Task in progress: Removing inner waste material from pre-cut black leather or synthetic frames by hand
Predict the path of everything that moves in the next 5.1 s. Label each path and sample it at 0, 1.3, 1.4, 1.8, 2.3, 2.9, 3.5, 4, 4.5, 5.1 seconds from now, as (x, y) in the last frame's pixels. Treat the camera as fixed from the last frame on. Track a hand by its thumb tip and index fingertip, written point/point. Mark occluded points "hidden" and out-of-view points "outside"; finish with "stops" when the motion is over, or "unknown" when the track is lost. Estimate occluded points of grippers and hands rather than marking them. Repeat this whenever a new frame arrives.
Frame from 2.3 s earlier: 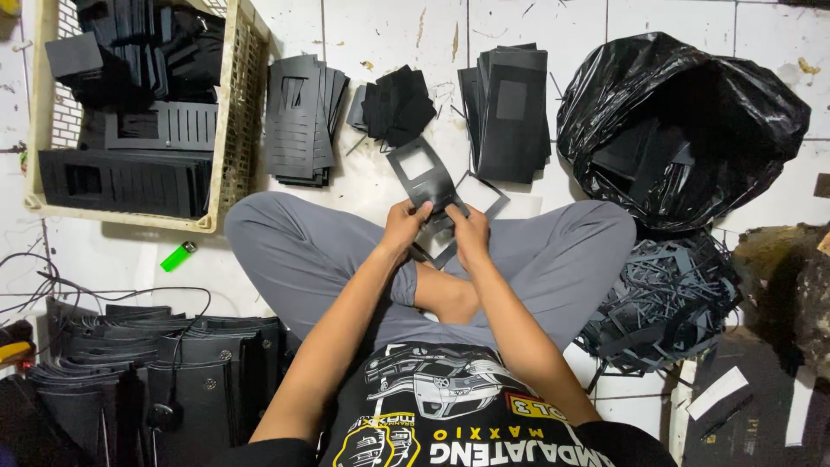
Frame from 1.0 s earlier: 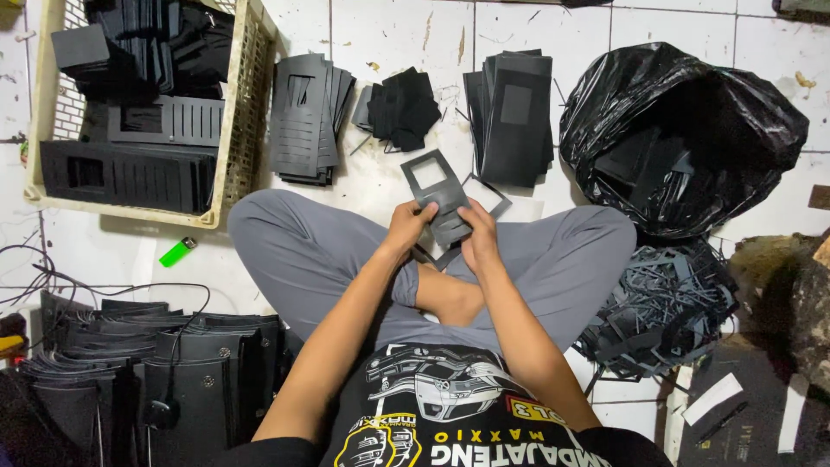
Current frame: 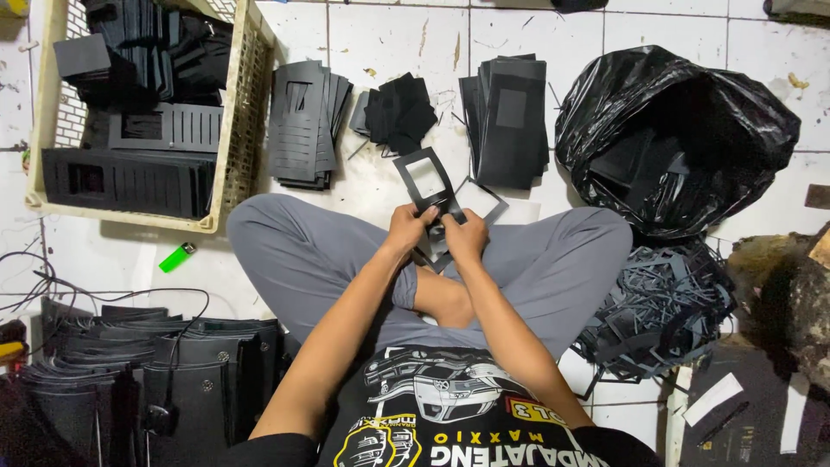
black slotted leather panel with window: (428, 193) (426, 195) (426, 198) (425, 200) (432, 205) stops
left hand: (437, 210)/(436, 215) (427, 204)/(425, 212) (424, 203)/(423, 212) (432, 210)/(425, 209) (426, 199)/(426, 201) (438, 210)/(434, 209) (430, 196)/(425, 196) (433, 204)/(433, 215) (427, 198)/(431, 209) (427, 201)/(432, 207)
right hand: (448, 218)/(451, 219) (436, 212)/(440, 218) (435, 213)/(440, 219) (441, 214)/(443, 221) (449, 212)/(447, 201) (442, 215)/(446, 217) (454, 210)/(455, 198) (452, 214)/(447, 208) (434, 216)/(437, 203) (471, 204)/(477, 191)

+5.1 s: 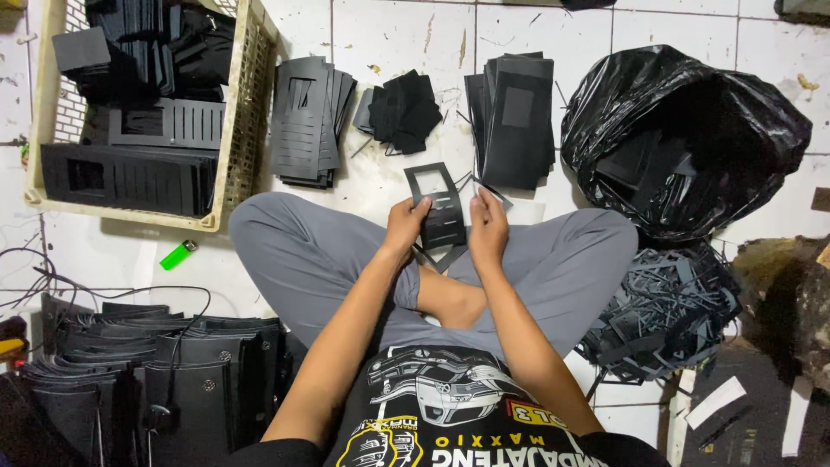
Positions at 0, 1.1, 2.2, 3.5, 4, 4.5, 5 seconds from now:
black slotted leather panel with window: (436, 206) (441, 203) (447, 195) (441, 192) (439, 187) (442, 186) (449, 191)
left hand: (429, 199)/(433, 205) (431, 203)/(432, 213) (432, 211)/(436, 192) (440, 205)/(438, 208) (427, 199)/(428, 189) (422, 200)/(424, 189) (436, 215)/(435, 214)
right hand: (473, 203)/(479, 190) (443, 213)/(444, 212) (451, 214)/(452, 210) (471, 208)/(472, 203) (442, 212)/(443, 203) (443, 213)/(441, 215) (446, 216)/(445, 216)

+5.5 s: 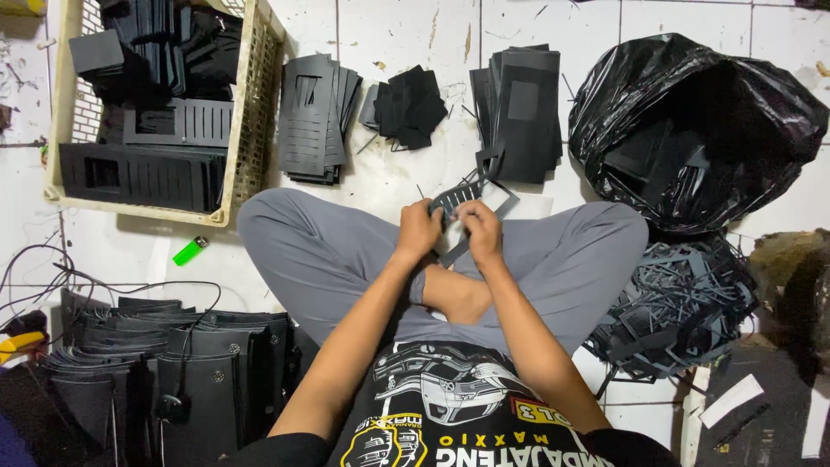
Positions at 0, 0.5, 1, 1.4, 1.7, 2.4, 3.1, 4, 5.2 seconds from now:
black slotted leather panel with window: (460, 193) (454, 175) (450, 192) (445, 192) (446, 189) (416, 191) (317, 122) stops
black leather panel with window: (525, 114) (525, 114) (525, 114) (525, 114) (525, 114) (525, 114) (525, 114) (525, 114) (532, 140)
thin black rectangular offcut border: (469, 218) (469, 218) (469, 218) (469, 218) (469, 218) (469, 218) (469, 218) (483, 223) (448, 202)
left hand: (439, 211)/(436, 212) (432, 198)/(437, 192) (429, 197)/(427, 179) (420, 184)/(434, 182) (425, 187)/(430, 177) (400, 198)/(404, 185) (295, 158)/(285, 145) (472, 256)/(456, 256) (441, 203)/(444, 203)
right hand: (463, 215)/(459, 221) (478, 197)/(473, 191) (463, 218)/(466, 194) (451, 226)/(434, 227) (476, 209)/(470, 200) (439, 203)/(441, 188) (377, 178)/(374, 168) (551, 183)/(556, 172) (519, 186)/(525, 182)

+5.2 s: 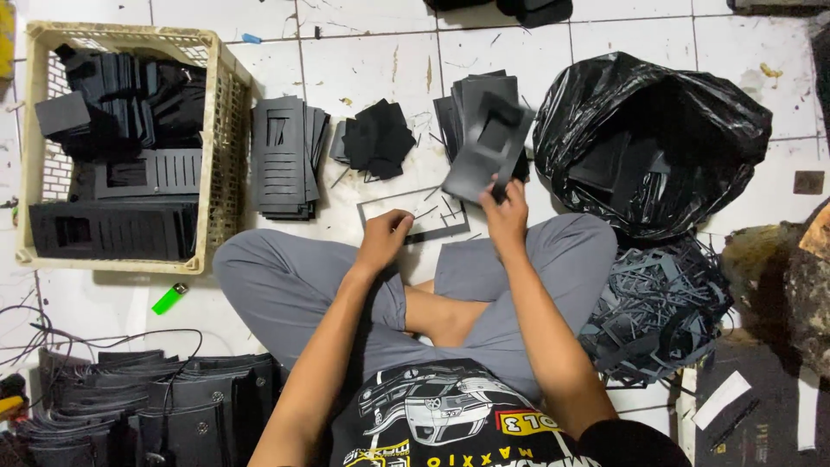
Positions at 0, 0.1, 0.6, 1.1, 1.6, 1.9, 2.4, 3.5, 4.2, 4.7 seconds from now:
black leather panel with window: (488, 150) (458, 180) (427, 221) (414, 214) (426, 241) (415, 249) (413, 251) (423, 253) (414, 258) (430, 232)
left hand: (408, 219)/(412, 219) (406, 211)/(415, 217) (414, 218)/(416, 210) (397, 208)/(403, 202) (418, 223)/(420, 222) (417, 217)/(417, 216) (410, 215)/(411, 221) (423, 218)/(418, 223) (394, 209)/(394, 205) (425, 229)/(422, 232)
right hand: (482, 196)/(487, 191) (465, 214)/(469, 205) (448, 224)/(447, 221) (449, 214)/(460, 200) (452, 209)/(446, 199) (436, 227)/(426, 218) (433, 219)/(422, 215) (431, 226)/(428, 223) (417, 240)/(414, 236) (467, 182)/(453, 172)

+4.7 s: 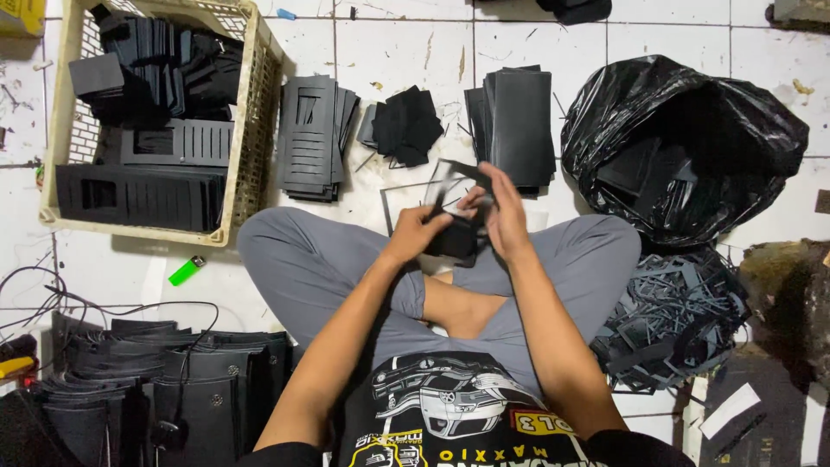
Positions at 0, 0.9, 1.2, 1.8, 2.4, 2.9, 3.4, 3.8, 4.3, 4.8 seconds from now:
black leather panel with window: (454, 223) (392, 171) (442, 191) (449, 211) (444, 209) (439, 210) (437, 202) (433, 202) (435, 201) (427, 190)
thin black rectangular offcut border: (464, 182) (479, 223) (493, 214) stops
left hand: (448, 220)/(444, 223) (371, 184)/(378, 193) (429, 194)/(437, 198) (449, 219)/(445, 217) (445, 213)/(440, 212) (446, 215)/(443, 211) (444, 213)/(436, 216) (444, 210)/(439, 214) (444, 211)/(440, 214) (441, 199)/(434, 204)
right hand: (496, 176)/(482, 165) (447, 248)/(451, 232) (463, 209)/(470, 196) (451, 223)/(458, 230) (455, 217)/(456, 216) (456, 222)/(455, 222) (452, 219)/(452, 217) (452, 217)/(452, 221) (452, 217)/(453, 220) (457, 212)/(456, 212)

